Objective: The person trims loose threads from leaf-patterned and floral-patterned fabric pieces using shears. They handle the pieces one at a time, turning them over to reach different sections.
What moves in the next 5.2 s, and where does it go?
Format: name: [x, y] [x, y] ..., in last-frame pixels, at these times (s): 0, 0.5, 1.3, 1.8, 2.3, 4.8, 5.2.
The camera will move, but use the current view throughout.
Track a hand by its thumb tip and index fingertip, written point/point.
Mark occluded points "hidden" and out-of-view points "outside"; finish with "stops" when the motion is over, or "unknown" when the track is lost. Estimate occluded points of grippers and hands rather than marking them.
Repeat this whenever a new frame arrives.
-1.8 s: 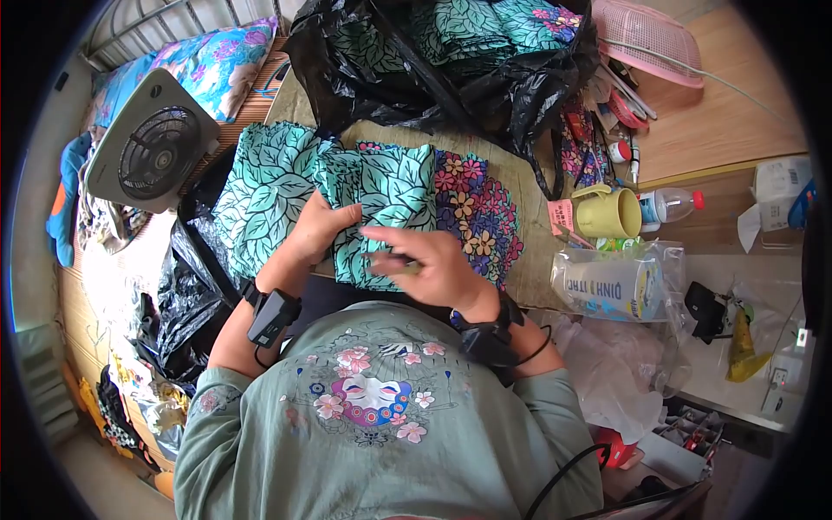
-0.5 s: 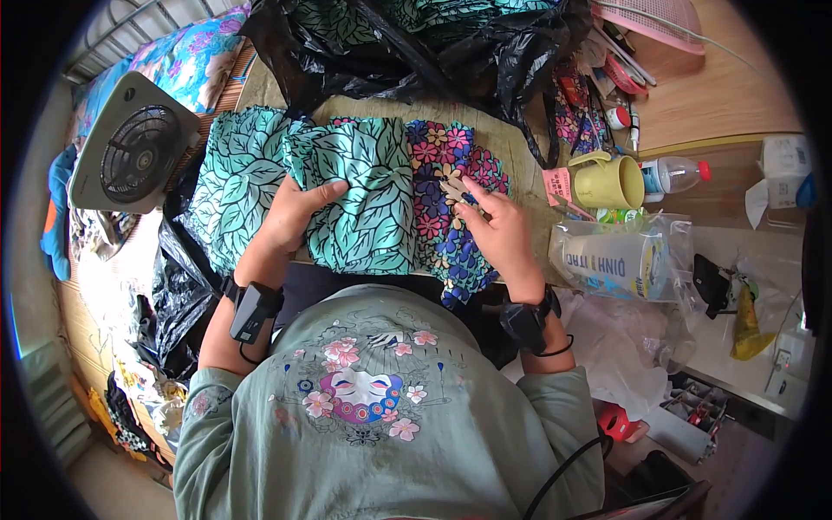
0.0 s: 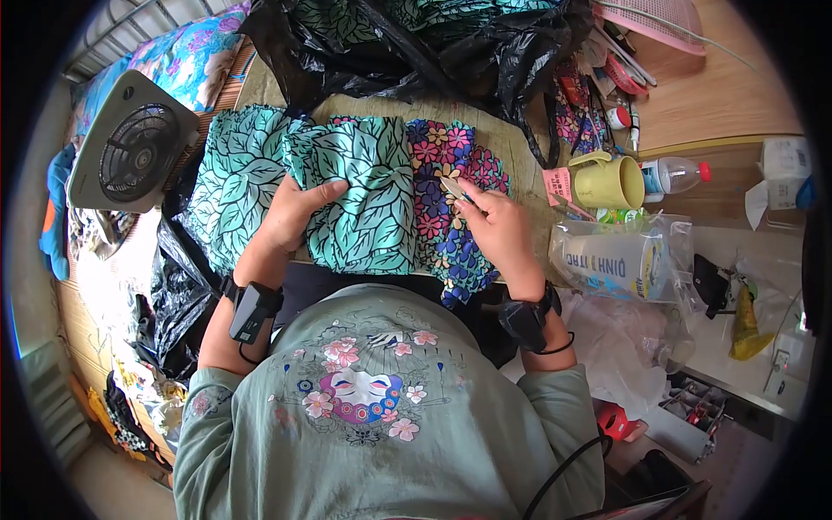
small thread shears: [462, 195] [463, 192] [477, 136] [481, 142] [481, 131] [499, 186] [514, 195]
right hand: [460, 205]/[461, 180] [462, 201]/[462, 177] [475, 140]/[481, 128] [465, 149]/[482, 146] [457, 135]/[460, 141] [489, 194]/[495, 178] [504, 202]/[510, 197]

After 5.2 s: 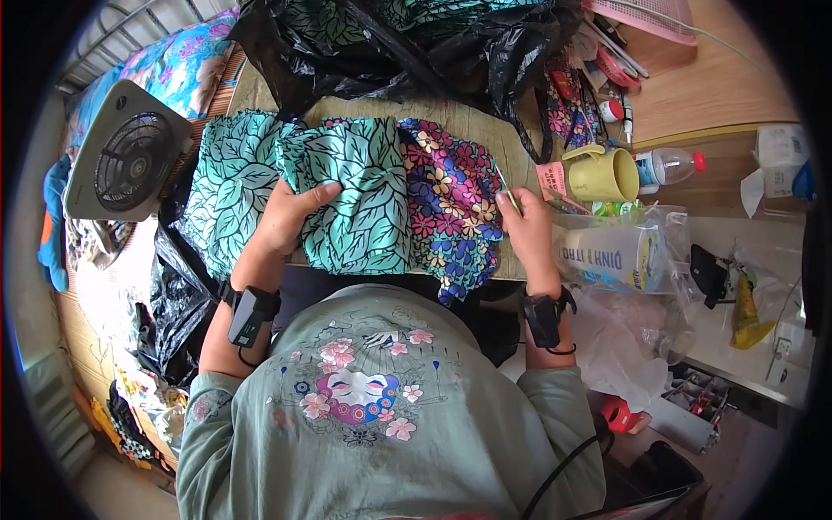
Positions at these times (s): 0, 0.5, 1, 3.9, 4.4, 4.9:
small thread shears: [507, 191] [500, 193] [497, 159] [502, 178] [466, 189] [501, 180]
right hand: [496, 199]/[503, 193] [488, 198]/[491, 200] [479, 157]/[488, 159] [490, 180]/[500, 181] [463, 193]/[471, 179] [488, 180]/[498, 174]

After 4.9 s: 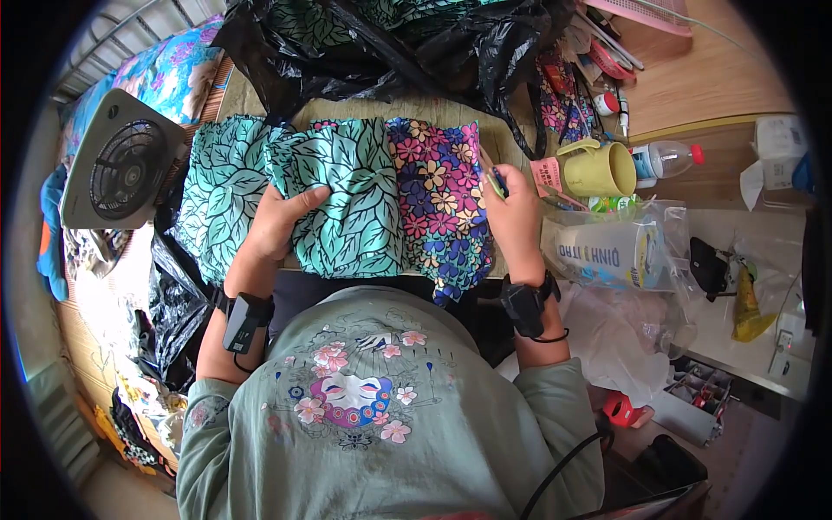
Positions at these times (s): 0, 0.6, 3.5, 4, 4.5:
small thread shears: [494, 178] [316, 240] [442, 194] stops
floral and leaf fabric piece: [442, 201] [332, 174] [358, 199] stops
right hand: [480, 179]/[491, 172] [323, 239]/[325, 219] [443, 206]/[444, 183] [440, 199]/[444, 179] [447, 201]/[449, 179]

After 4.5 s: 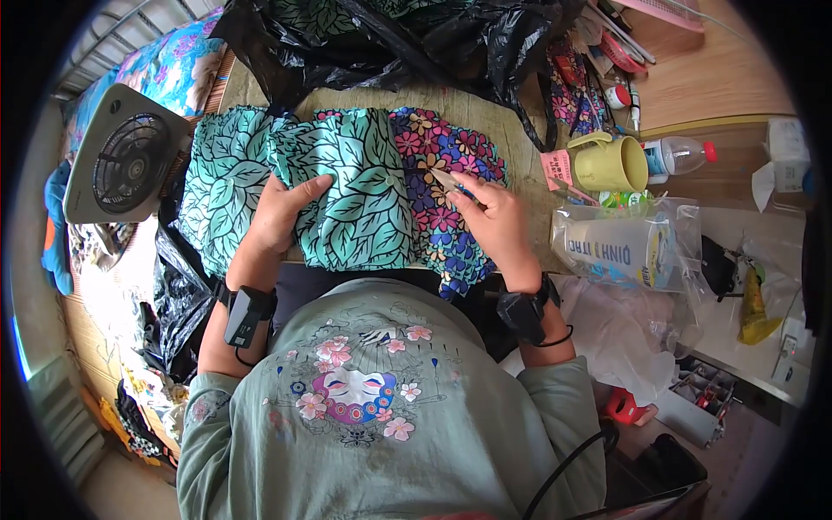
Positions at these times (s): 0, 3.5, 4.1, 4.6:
small thread shears: [455, 186] [456, 183] [457, 182] [492, 168]
right hand: [455, 193]/[457, 171] [454, 189]/[454, 171] [455, 193]/[453, 171] [479, 179]/[488, 172]

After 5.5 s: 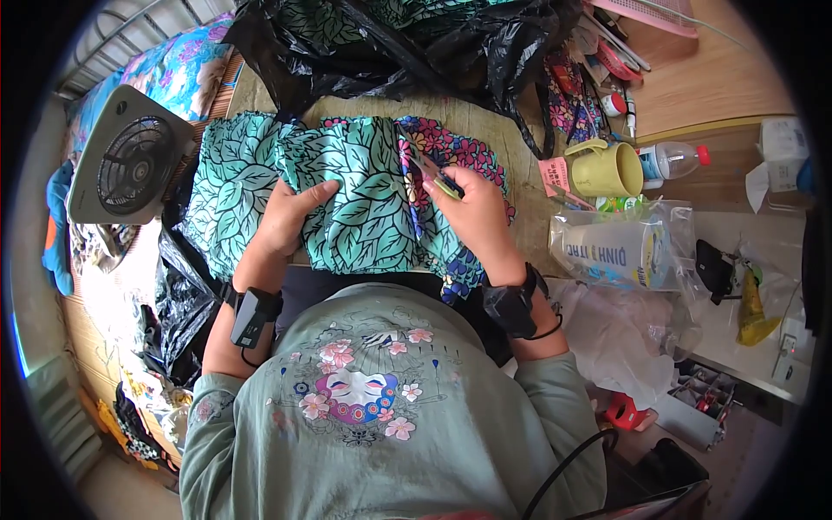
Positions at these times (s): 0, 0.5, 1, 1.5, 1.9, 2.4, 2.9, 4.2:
small thread shears: [437, 175] [463, 170] [415, 200] stops
floral and leaf fabric piece: [439, 208] [441, 199] [448, 182] stops
right hand: [430, 184]/[440, 178] [450, 172]/[462, 158] [420, 217]/[423, 190] [417, 213]/[418, 188] unknown

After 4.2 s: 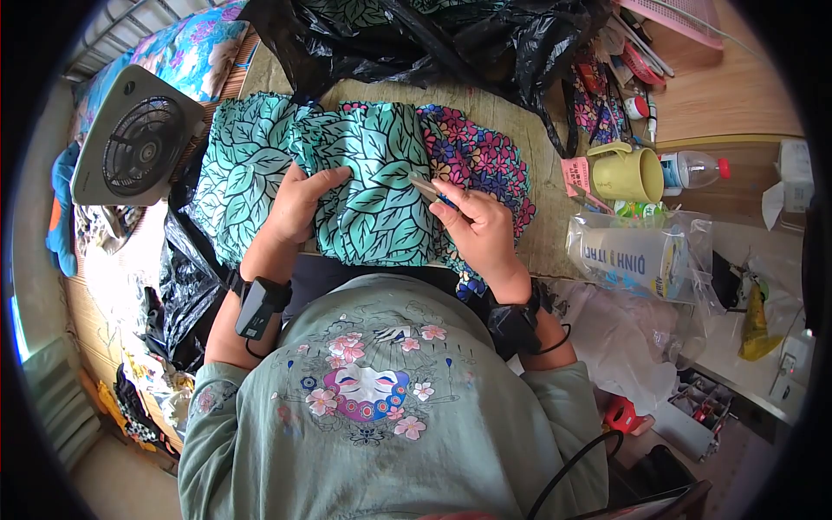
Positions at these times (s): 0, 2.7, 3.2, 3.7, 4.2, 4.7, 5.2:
small thread shears: [430, 191] [481, 175] [434, 189] [431, 188] [492, 177] [488, 162] [502, 139]
right hand: [434, 208]/[437, 180] [470, 186]/[479, 161] [438, 206]/[443, 178] [433, 202]/[437, 176] [483, 184]/[487, 174] [473, 168]/[479, 166] [465, 140]/[466, 135]

